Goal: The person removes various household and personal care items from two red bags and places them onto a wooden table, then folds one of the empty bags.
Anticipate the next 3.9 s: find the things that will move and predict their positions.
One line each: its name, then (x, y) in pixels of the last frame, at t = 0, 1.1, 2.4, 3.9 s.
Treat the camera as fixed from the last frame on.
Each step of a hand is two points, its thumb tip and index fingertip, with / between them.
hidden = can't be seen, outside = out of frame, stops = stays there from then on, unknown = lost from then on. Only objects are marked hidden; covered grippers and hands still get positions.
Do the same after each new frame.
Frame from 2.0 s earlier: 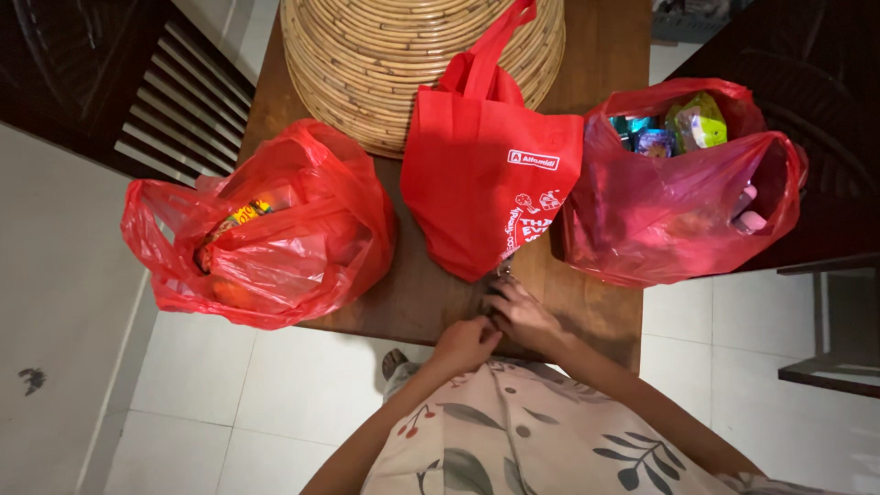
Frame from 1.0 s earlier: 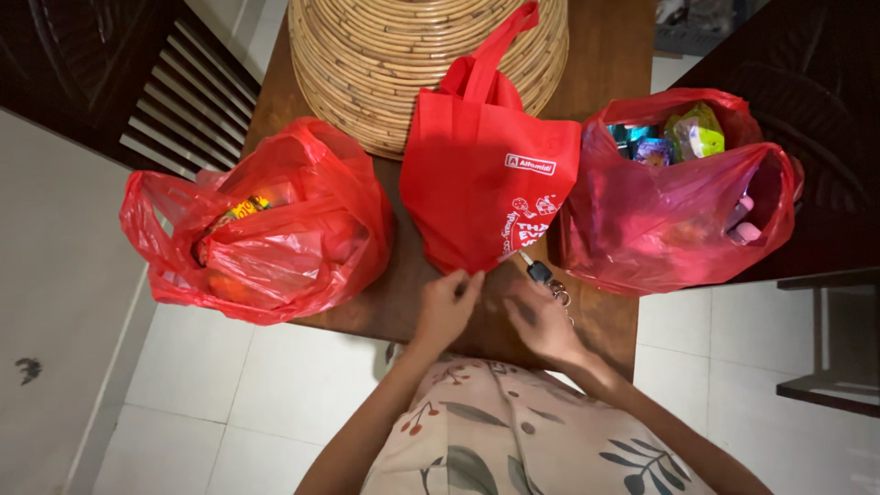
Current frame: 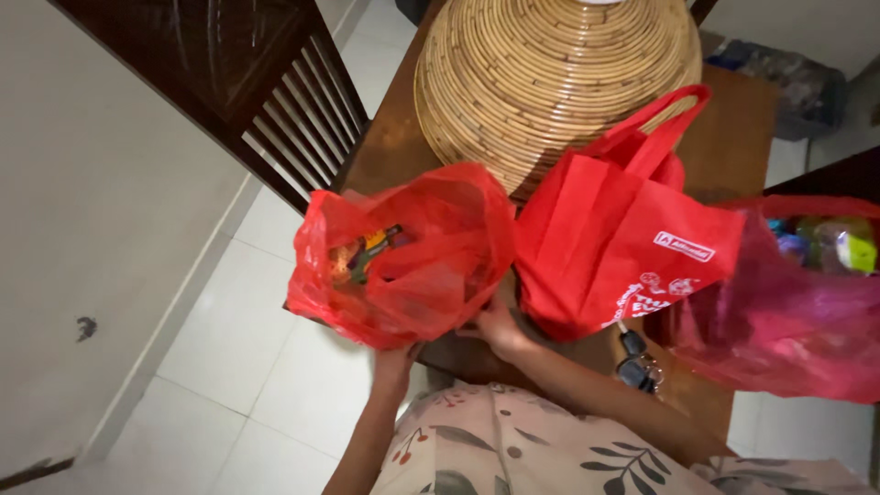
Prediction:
bunch of keys with black fob and loop: (637, 362) (627, 367) (589, 334) (651, 311)
red plastic bag with orange and yellow packets: (403, 258) (339, 175) stops
red Alfamidi fabric tote bag: (619, 241) (619, 241) (547, 223) (577, 245)
left hand: (414, 328)/(402, 307) (624, 359)/(629, 361) (550, 325)/(516, 311) (579, 303)/(526, 272)
right hand: (462, 305)/(473, 279) (687, 377)/(690, 375) (621, 390)/(623, 342) (702, 344)/(711, 327)

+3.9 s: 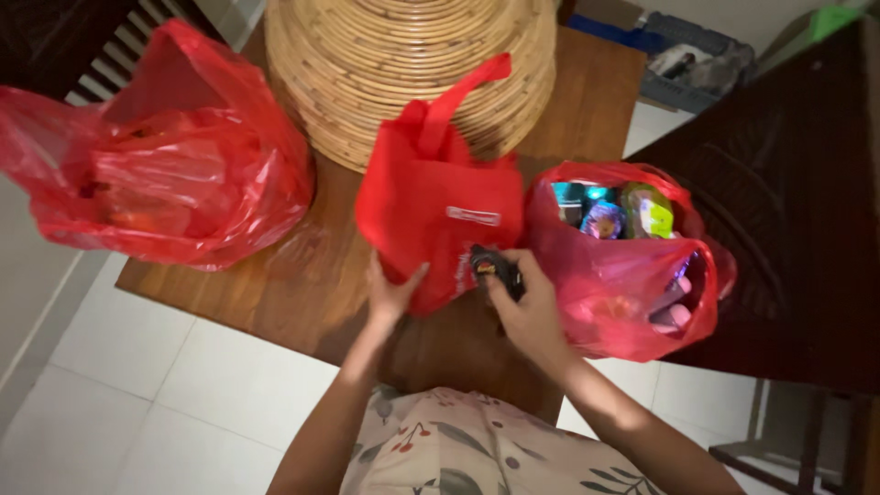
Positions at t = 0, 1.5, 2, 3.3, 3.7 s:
bunch of keys with black fob and loop: (498, 271) outside outside outside outside
left hand: (425, 267)/(378, 242) outside outside outside unknown
right hand: (489, 277)/(497, 262) outside outside unknown

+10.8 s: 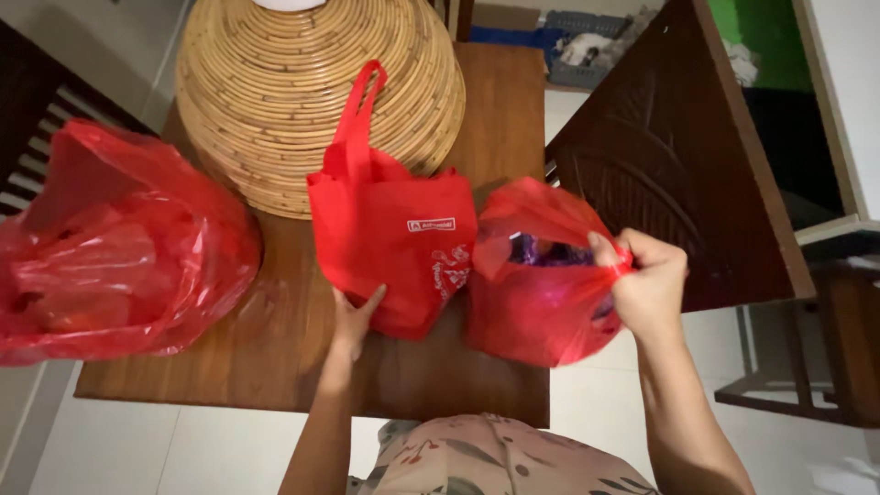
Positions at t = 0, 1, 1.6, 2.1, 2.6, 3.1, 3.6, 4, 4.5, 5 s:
red Alfamidi fabric tote bag: (392, 245) (505, 118) (494, 142) stops
red plastic bag of toiletries and detergent: (543, 278) (518, 256) (497, 291) (515, 281) (522, 278) (516, 273) (513, 285) (511, 297) (517, 294) (517, 294)
pink toothbrush: hidden hidden hidden hidden hidden hidden hidden (521, 345) (390, 382) (399, 306)
small white and pink cloth bundle with tag: hidden hidden hidden (481, 385) (481, 385) (481, 385) (481, 385) (481, 385) (481, 385) (482, 354)
left hand: (384, 289)/(345, 268) (465, 163)/(442, 148) (476, 289)/(469, 274) (451, 388)/(451, 372) (488, 394)/(471, 385) (504, 388)/(490, 375) (485, 396)/(485, 383) (473, 389)/(462, 379) (397, 337)/(415, 320) (405, 311)/(399, 296)
right hand: (595, 239)/(620, 275) (547, 197)/(575, 219) (483, 253)/(494, 242) (574, 147)/(590, 157) (521, 337)/(515, 326) (513, 377)/(492, 355) (513, 332)/(507, 326) (576, 246)/(567, 253) (471, 415)/(462, 389) (507, 375)/(483, 334)

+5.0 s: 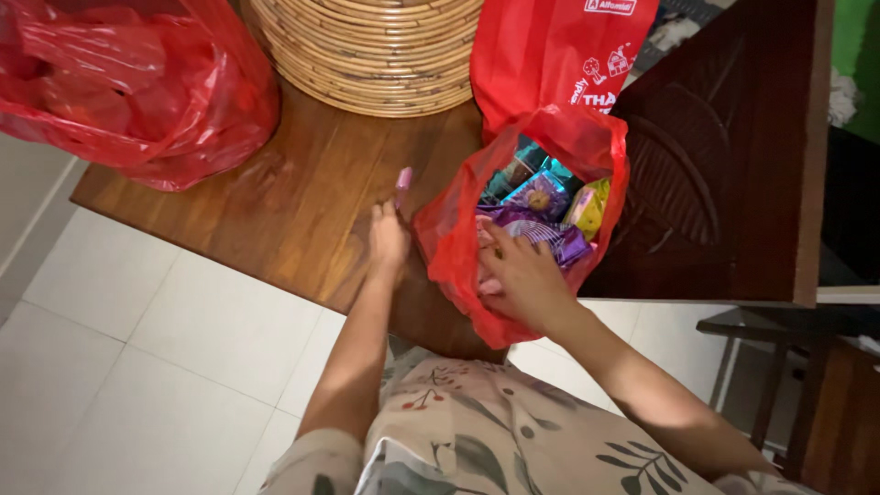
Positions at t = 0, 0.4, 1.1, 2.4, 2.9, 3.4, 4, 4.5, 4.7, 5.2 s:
red plastic bag of toiletries and detergent: (529, 220) (529, 220) (543, 237) (556, 245) (556, 245) (612, 258) (639, 278) (670, 293) stops
pink toothbrush: (397, 203) (405, 191) (478, 244) stops
small white and pink cloth bundle with tag: (488, 254) (486, 244) (523, 239) (392, 219) (385, 205) (446, 210) stops
left hand: (396, 219)/(394, 202) (399, 202)/(393, 181) (462, 273)/(443, 276) (396, 214)/(368, 192) (389, 208)/(354, 182) (547, 338)/(548, 327) (529, 331)/(524, 334) (518, 325)/(519, 321) (519, 304)/(519, 302) (518, 316)/(517, 314)
right hand: (488, 300)/(479, 253) (484, 272)/(477, 241) (513, 244)/(527, 225) (449, 216)/(436, 204) (555, 244)/(545, 232) (566, 329)/(572, 318) (581, 328)/(578, 316) (582, 318)/(588, 301) (587, 304)/(594, 287) (581, 289)/(588, 270)

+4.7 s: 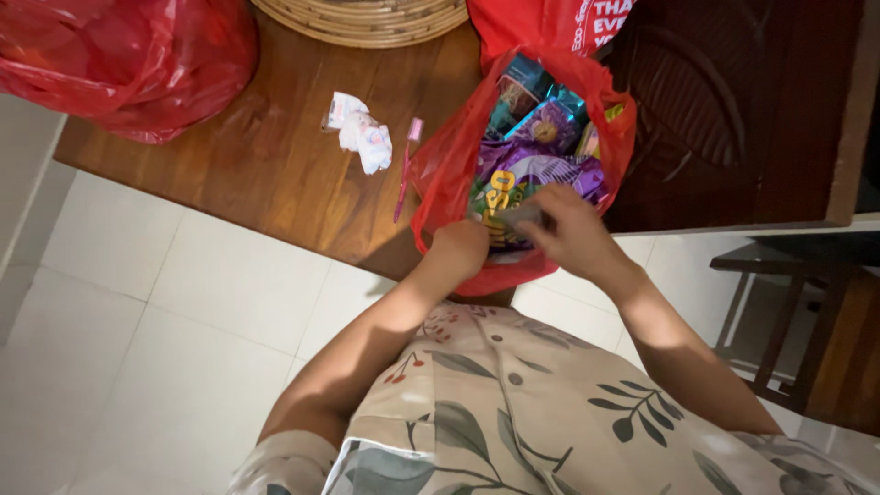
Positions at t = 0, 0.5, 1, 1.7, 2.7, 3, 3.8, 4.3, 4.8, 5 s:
grey tube with white cap: hidden hidden (468, 220) (395, 123) outside outside stops
grey tube with white cap: (520, 220) (519, 219) (505, 209) (425, 79) (348, 9) (330, 11) stops
purple Rinso detergent pouch: (529, 186) (529, 186) (529, 186) (529, 186) (529, 186) (529, 186) (351, 19) outside outside outside
left hand: (473, 243)/(474, 242) (474, 255)/(474, 254) (479, 254)/(473, 250) (351, 104)/(349, 98) outside outside (378, 102)/(348, 55) (306, 28)/outside outside (117, 14)/outside
right hand: (523, 230)/(528, 212) (516, 215)/(523, 196) (502, 208)/(507, 192) (434, 83)/(435, 67) outside outside (401, 90)/(422, 54) outside (220, 57)/outside (191, 129)/(193, 89)

